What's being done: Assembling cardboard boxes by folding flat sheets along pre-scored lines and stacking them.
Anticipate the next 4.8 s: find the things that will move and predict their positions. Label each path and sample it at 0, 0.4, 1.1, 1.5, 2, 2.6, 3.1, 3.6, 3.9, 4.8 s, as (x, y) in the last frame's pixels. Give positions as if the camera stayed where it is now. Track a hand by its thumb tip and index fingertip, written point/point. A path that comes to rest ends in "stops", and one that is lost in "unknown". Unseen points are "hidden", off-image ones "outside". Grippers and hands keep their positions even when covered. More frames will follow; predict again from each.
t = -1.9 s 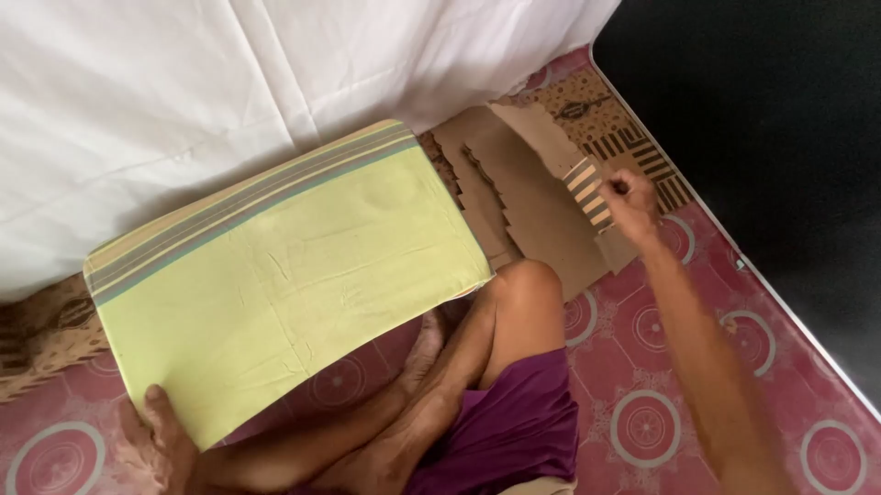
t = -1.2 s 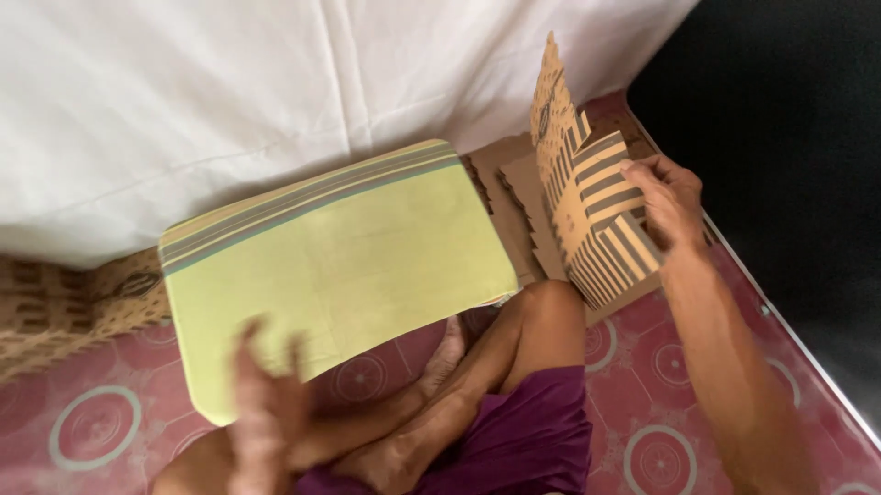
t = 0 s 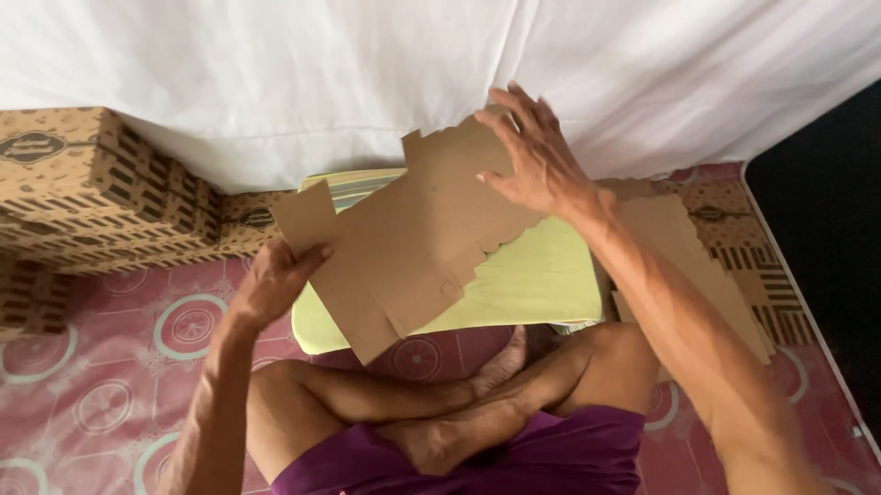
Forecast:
printed brown cardboard box blank: (417, 237) (413, 219) (415, 250) (413, 232) (419, 244) (419, 243) (420, 251) (433, 261) (433, 261) (432, 250)
left hand: (329, 249)/(328, 260) (312, 222)/(286, 252) (297, 284)/(305, 226) (322, 223)/(331, 211) (357, 249)/(351, 251) (340, 243)/(326, 242) (354, 259)/(338, 251) (361, 284)/(357, 279) (361, 283)/(363, 280) (361, 269)/(353, 275)
right hand: (485, 176)/(475, 116) (503, 165)/(499, 155) (539, 205)/(522, 207) (511, 197)/(503, 180) (499, 206)/(496, 197) (500, 221)/(469, 219) (506, 232)/(473, 238) (515, 287)/(501, 285) (515, 295)/(511, 290) (497, 289)/(483, 291)

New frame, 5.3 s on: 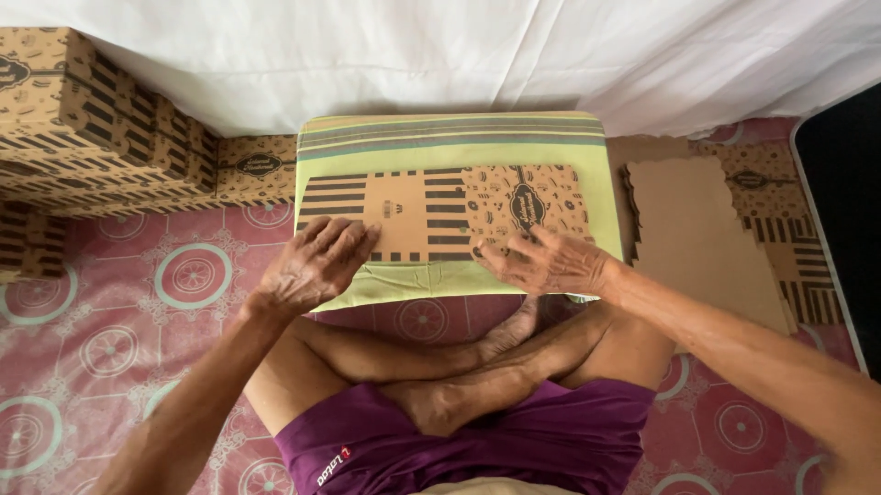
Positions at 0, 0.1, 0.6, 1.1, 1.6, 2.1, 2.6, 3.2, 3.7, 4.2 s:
left hand: (363, 244)/(373, 236) (367, 252)/(378, 238) (385, 292)/(401, 249) (408, 250)/(392, 204) stops
right hand: (512, 256)/(491, 256) (509, 263)/(489, 260) (506, 277)/(473, 285) (465, 249)/(465, 200) (487, 218)/(499, 161) (496, 169)/(517, 157) (467, 169)/(485, 169) (502, 166)/(514, 157) (580, 243)/(579, 202) (585, 271)/(573, 238)

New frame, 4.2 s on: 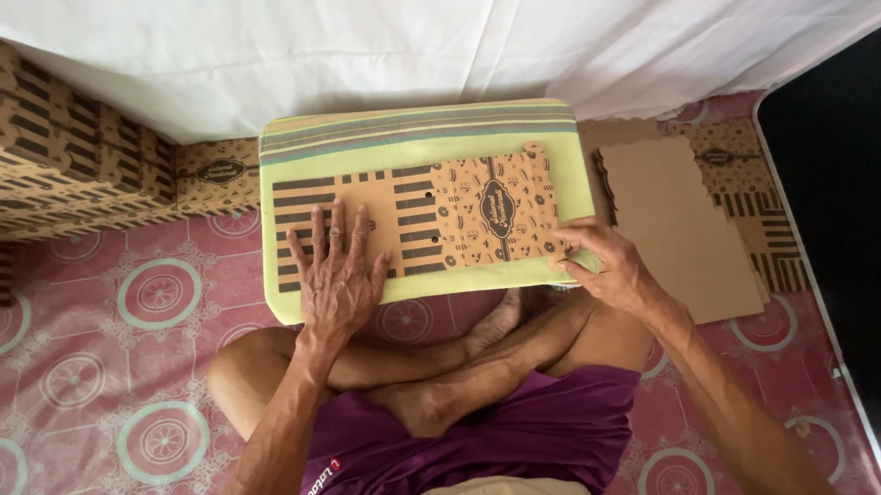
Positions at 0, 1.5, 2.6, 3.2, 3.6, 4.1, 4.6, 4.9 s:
left hand: (389, 254)/(364, 207) (386, 255)/(361, 207) (386, 254)/(361, 207) (435, 222)/(410, 177) (430, 214)/(408, 173) (328, 206)/(297, 174) (454, 202)/(447, 162) (350, 210)/(346, 171)
right hand: (563, 263)/(549, 231) (461, 171)/(470, 153) (480, 157)/(500, 152) (442, 171)/(462, 134) (435, 190)/(432, 155) (459, 203)/(464, 161) (467, 200)/(467, 163) (467, 201)/(471, 161)

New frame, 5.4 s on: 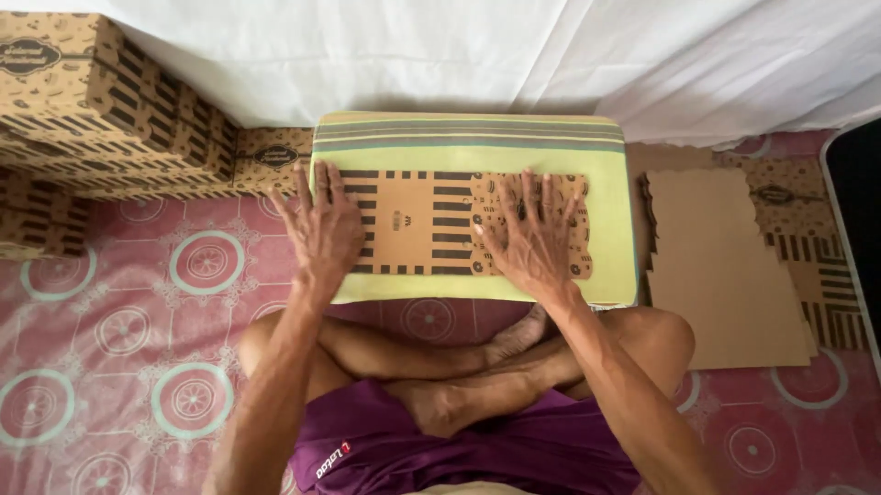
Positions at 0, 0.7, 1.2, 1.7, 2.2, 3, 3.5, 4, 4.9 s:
left hand: (350, 196)/(333, 169) (418, 260)/(408, 217) (295, 246)/(276, 207) (402, 195)/(383, 162) (392, 210)/(374, 173) (380, 215)/(366, 175) (490, 230)/(481, 185) (465, 237)/(468, 197) (355, 242)/(351, 201)
right hand: (480, 226)/(497, 181) (480, 228)/(497, 179) (480, 228)/(499, 183) (480, 230)/(498, 183) (480, 236)/(495, 185) (512, 228)/(529, 179) (528, 230)/(547, 182) (530, 229)/(549, 182) (472, 225)/(479, 183)

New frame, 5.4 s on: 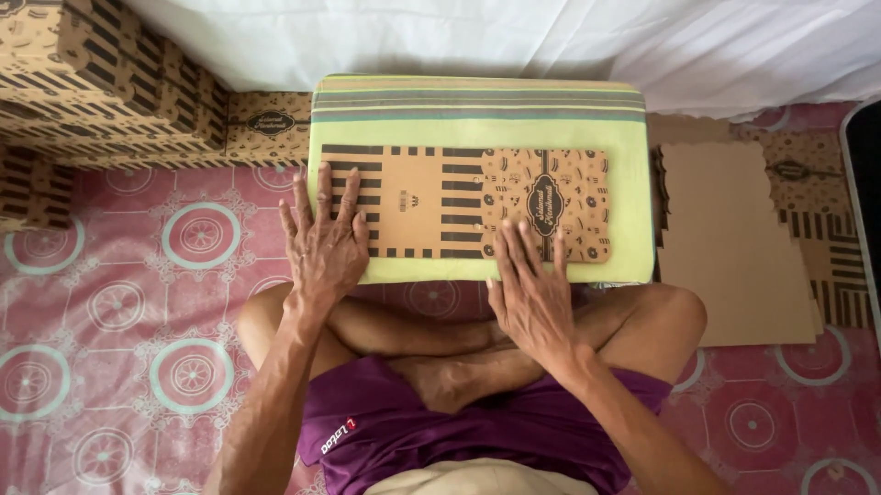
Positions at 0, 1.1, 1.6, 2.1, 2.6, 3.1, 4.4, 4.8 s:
left hand: (362, 214)/(357, 171) (457, 186)/(433, 141) (397, 183)/(369, 143) (460, 199)/(451, 151) (419, 194)/(399, 146) (483, 222)/(478, 173) (474, 182)/(460, 138) (337, 167)/(319, 132)
right hand: (492, 278)/(495, 231) (478, 194)/(470, 153) (495, 206)/(501, 159) (507, 200)/(501, 159) (522, 208)/(532, 158) (534, 207)/(533, 162) stops

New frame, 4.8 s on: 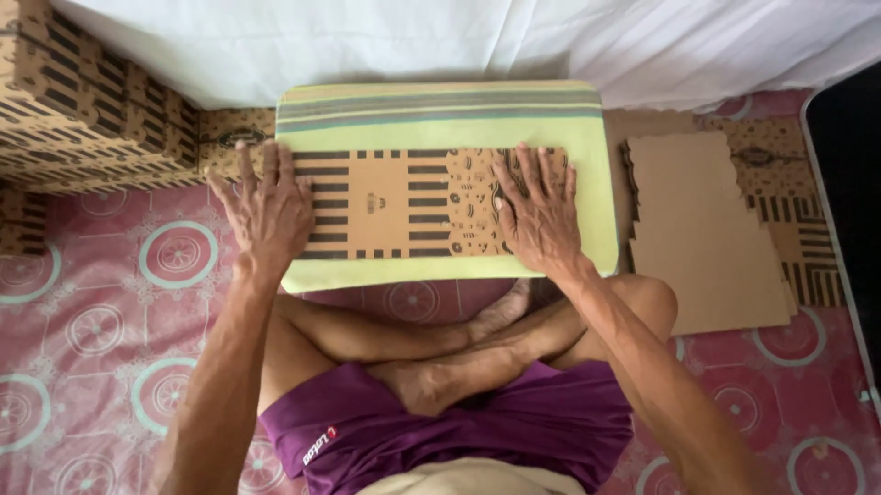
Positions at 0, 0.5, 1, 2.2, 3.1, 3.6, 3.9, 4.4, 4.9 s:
left hand: (303, 178)/(285, 145) (485, 194)/(484, 151) (300, 171)/(287, 141) (357, 195)/(322, 154) stops
right hand: (502, 203)/(493, 160) (503, 205)/(496, 162) (503, 205)/(493, 161) (496, 202)/(515, 152) (467, 207)/(483, 155) (467, 261)/(467, 210) (467, 288)/(469, 243) (454, 193)/(461, 154) (464, 291)/(463, 247)

